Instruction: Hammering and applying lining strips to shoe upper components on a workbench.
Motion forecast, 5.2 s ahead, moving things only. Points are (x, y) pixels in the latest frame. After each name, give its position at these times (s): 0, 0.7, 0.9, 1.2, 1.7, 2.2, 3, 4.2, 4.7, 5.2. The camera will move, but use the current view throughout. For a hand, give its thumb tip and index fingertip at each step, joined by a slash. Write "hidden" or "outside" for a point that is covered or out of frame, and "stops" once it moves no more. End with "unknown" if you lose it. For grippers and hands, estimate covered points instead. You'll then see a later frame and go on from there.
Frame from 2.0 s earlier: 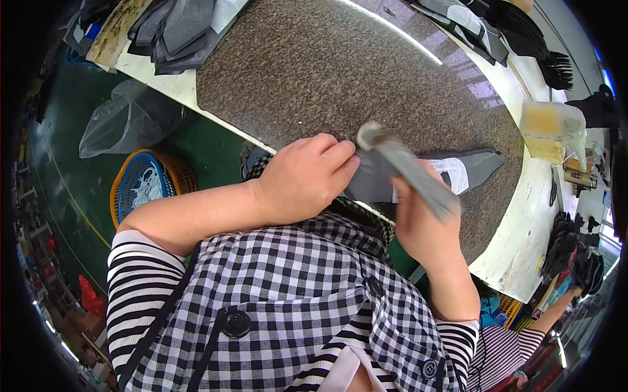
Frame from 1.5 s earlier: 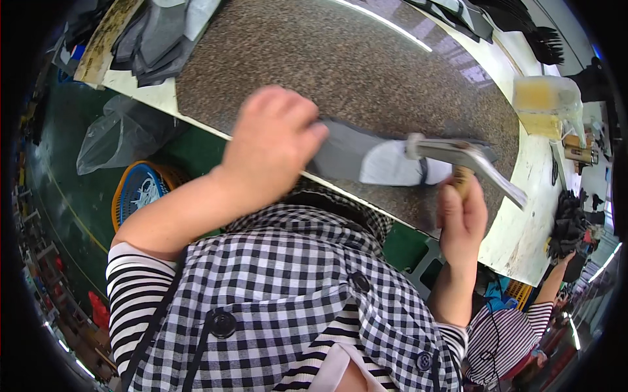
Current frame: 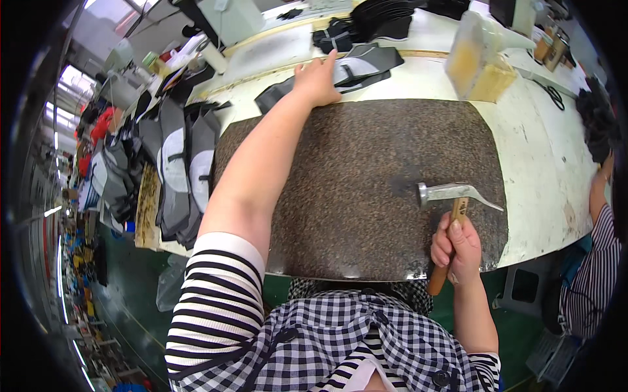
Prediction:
metal hammer with wooden handle: (458, 208) (482, 156) (437, 123) (436, 99) (429, 218) (458, 224) (430, 249) (420, 242) (407, 248) (397, 243)
gray shoe upper with white patch: (343, 74) (362, 174) (355, 188) (317, 265) (340, 262) (335, 264) (329, 261) (304, 251) (325, 274) (323, 276)
gray shoe upper with white patch: hidden (362, 134) (346, 142) (354, 137) (348, 141) stops
gray shoe upper with white patch: hidden hidden hidden (375, 114) (401, 118) stops
left hand: (338, 92)/(337, 50) (354, 180)/(360, 142) (350, 192)/(354, 171) (303, 263)/(314, 248) (338, 263)/(364, 241) (375, 238)/(377, 230) (379, 233)/(383, 230) (364, 261)/(375, 241) (353, 243)/(354, 236) (337, 253)/(343, 249)
right hand: (458, 220)/(446, 225) (462, 161)/(460, 160) (419, 132)/(429, 124) (429, 114)/(439, 110) (406, 250)/(418, 236) (439, 250)/(446, 234) (426, 263)/(426, 251) (416, 256)/(415, 247) (403, 259)/(405, 253) (392, 260)/(395, 252)

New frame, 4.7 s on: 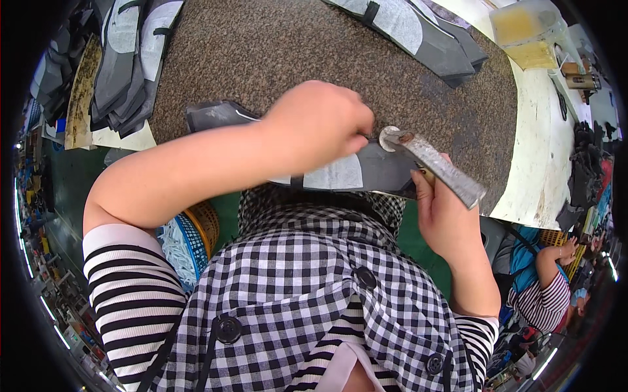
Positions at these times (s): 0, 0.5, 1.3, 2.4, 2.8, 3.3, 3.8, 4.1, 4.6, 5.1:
metal hammer with wooden handle: (427, 162) (419, 153) (450, 163) (438, 148) (431, 152) (396, 136) (471, 129) (462, 143) (437, 148) (414, 155)
gray shoe upper with white patch: (314, 174) (311, 177) (358, 170) (379, 166) (367, 170) (329, 166) (417, 151) (419, 156) (410, 157) (408, 152)
left hand: (355, 138)/(358, 130) (330, 148)/(339, 143) (375, 143)/(369, 134) (358, 162)/(362, 149) (346, 147)/(343, 140) (311, 139)/(311, 136) (390, 132)/(388, 125) (381, 148)/(393, 137) (360, 143)/(368, 128) (337, 142)/(347, 128)
right hand: (418, 174)/(422, 167) (406, 172)/(413, 163) (435, 175)/(438, 164) (421, 168)/(424, 148) (409, 169)/(412, 155) (386, 159)/(388, 144) (446, 152)/(453, 143) (440, 162)/(443, 150) (426, 162)/(431, 154) (408, 162)/(413, 148)

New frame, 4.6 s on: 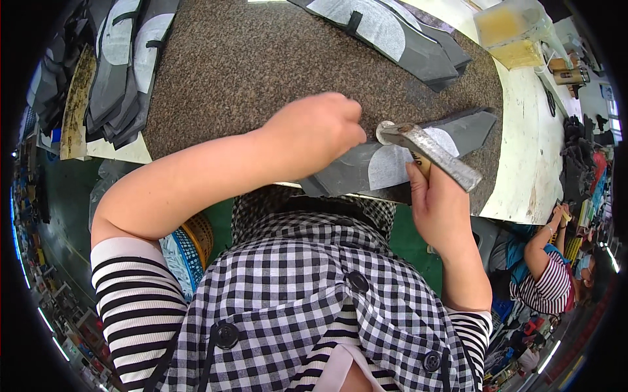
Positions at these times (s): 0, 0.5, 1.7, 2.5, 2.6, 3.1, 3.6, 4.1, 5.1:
metal hammer with wooden handle: (424, 153) (401, 161) (395, 136) (396, 144) (465, 131) (476, 131) (469, 125) (476, 116) (459, 152)
gray shoe upper with white patch: (397, 163) (396, 158) (378, 160) (373, 165) (363, 140) (273, 48) (107, 50) (109, 27) (109, 27)
gray shoe upper with white patch: (365, 24) (365, 24) (365, 24) (365, 24) (365, 24) (365, 24) (365, 24) (339, 30) (320, 164)
left hand: (348, 150)/(357, 135) (327, 150)/(336, 137) (316, 163)/(324, 145) (313, 168)/(317, 157) (278, 134)/(277, 123) (273, 96)/(242, 33) outside (403, 73)/(408, 54) (387, 139)/(388, 129)
right hand: (414, 167)/(418, 159) (396, 167)/(400, 154) (385, 159)/(385, 144) (390, 166)/(389, 149) (448, 152)/(444, 140) (476, 141)/(463, 141) (468, 137)/(454, 139) (475, 116)/(464, 111) (435, 161)/(444, 154)

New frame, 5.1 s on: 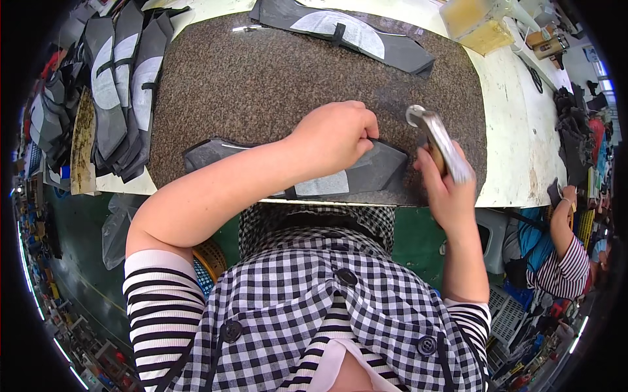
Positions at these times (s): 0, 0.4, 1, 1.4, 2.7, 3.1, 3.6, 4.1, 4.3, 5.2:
metal hammer with wooden handle: (438, 145) (422, 160) (418, 143) (413, 143) (386, 156) (417, 137) (414, 150) (409, 146) (393, 150) (365, 147)
gray shoe upper with white patch: (309, 179) (299, 174) (306, 180) (282, 173) (300, 192) (330, 186) (340, 181) (337, 177) (345, 174) (321, 179)
left hand: (367, 146)/(366, 136) (364, 138)/(366, 136) (357, 152)/(363, 143) (349, 163)/(356, 150) (307, 167)/(309, 158) (329, 151)/(331, 147) (331, 159)/(326, 152) (327, 162)/(333, 150) (329, 166)/(339, 150) (295, 165)/(302, 154)
right hand: (416, 158)/(424, 150) (417, 177)/(418, 169) (413, 162)/(418, 159) (410, 159)/(412, 155) (377, 175)/(376, 162) (399, 158)/(403, 146) (403, 166)/(404, 151) (401, 164)/(399, 151) (390, 163)/(388, 153) (359, 166)/(360, 155)

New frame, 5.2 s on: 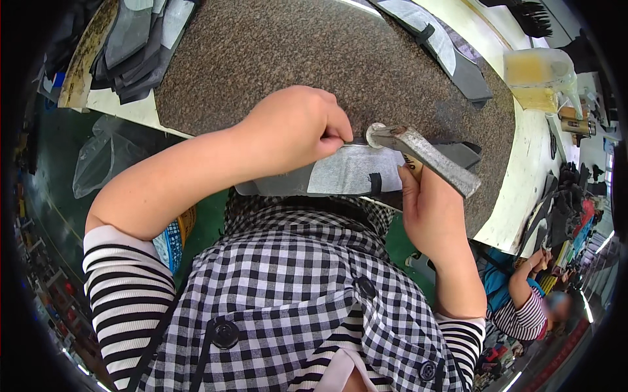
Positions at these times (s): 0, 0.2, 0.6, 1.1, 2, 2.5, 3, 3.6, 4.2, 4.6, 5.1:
metal hammer with wooden handle: (417, 155) (413, 157) (409, 149) (457, 162) (418, 162) (411, 159) (408, 161) (397, 162) (405, 151) (493, 153) (480, 156)
gray shoe upper with white patch: (361, 170) (359, 176) (354, 177) (415, 169) (406, 168) (398, 165) (395, 167) (395, 165) (399, 162) (415, 147) outside
left hand: (340, 144)/(351, 136) (331, 150)/(339, 147) (332, 157)/(339, 148) (381, 159)/(387, 150) (343, 147)/(354, 135) (335, 158)/(343, 147) (337, 152)/(339, 140) (322, 176)/(338, 153) (323, 173)/(335, 157) (386, 175)/(405, 132) outside
right hand: (405, 170)/(410, 160) (400, 171)/(406, 158) (397, 171)/(402, 153) (436, 173)/(440, 164) (401, 176)/(404, 165) (399, 176)/(403, 164) (395, 174)/(399, 164) (387, 172)/(389, 160) (395, 168)/(398, 151) (496, 166)/(489, 156) (479, 163)/(468, 158)

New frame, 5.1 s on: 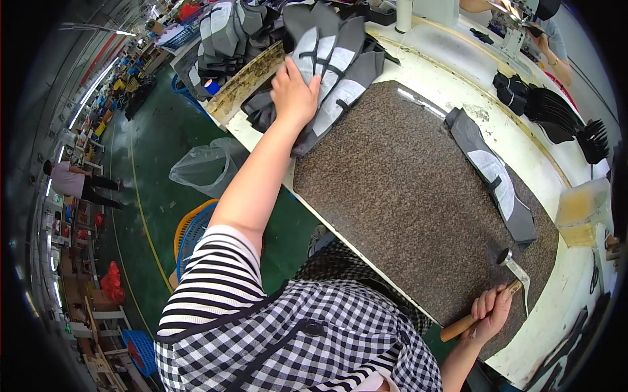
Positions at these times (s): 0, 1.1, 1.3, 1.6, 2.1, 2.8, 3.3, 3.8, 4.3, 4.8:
metal hammer with wooden handle: (512, 288) (491, 280) (483, 275) (476, 274) (477, 298) (482, 290) (481, 290) (474, 291) (471, 279) (484, 289)
gray shoe upper with white patch: (303, 59) (310, 78) stops
gray shoe upper with white patch: (494, 179) (433, 289) (431, 273) (417, 257) (407, 253) (406, 250) (405, 257) (401, 249) (399, 261) (418, 272)
left hand: (324, 76)/(289, 54) (425, 271)/(447, 264) (440, 266)/(452, 259) (448, 256)/(452, 253) (458, 260)/(459, 258) (444, 262)/(454, 264) (441, 265)/(453, 262) (433, 262)/(440, 260) (416, 256)/(423, 254) (447, 259)/(443, 249)
right hand: (510, 293)/(502, 289) (478, 280)/(486, 272) (456, 283)/(474, 278) (463, 289)/(473, 288) (465, 308)/(470, 303) (472, 301)/(475, 296) (470, 299)/(475, 294) (466, 295)/(471, 289) (459, 289)/(465, 285) (472, 295)/(476, 290)

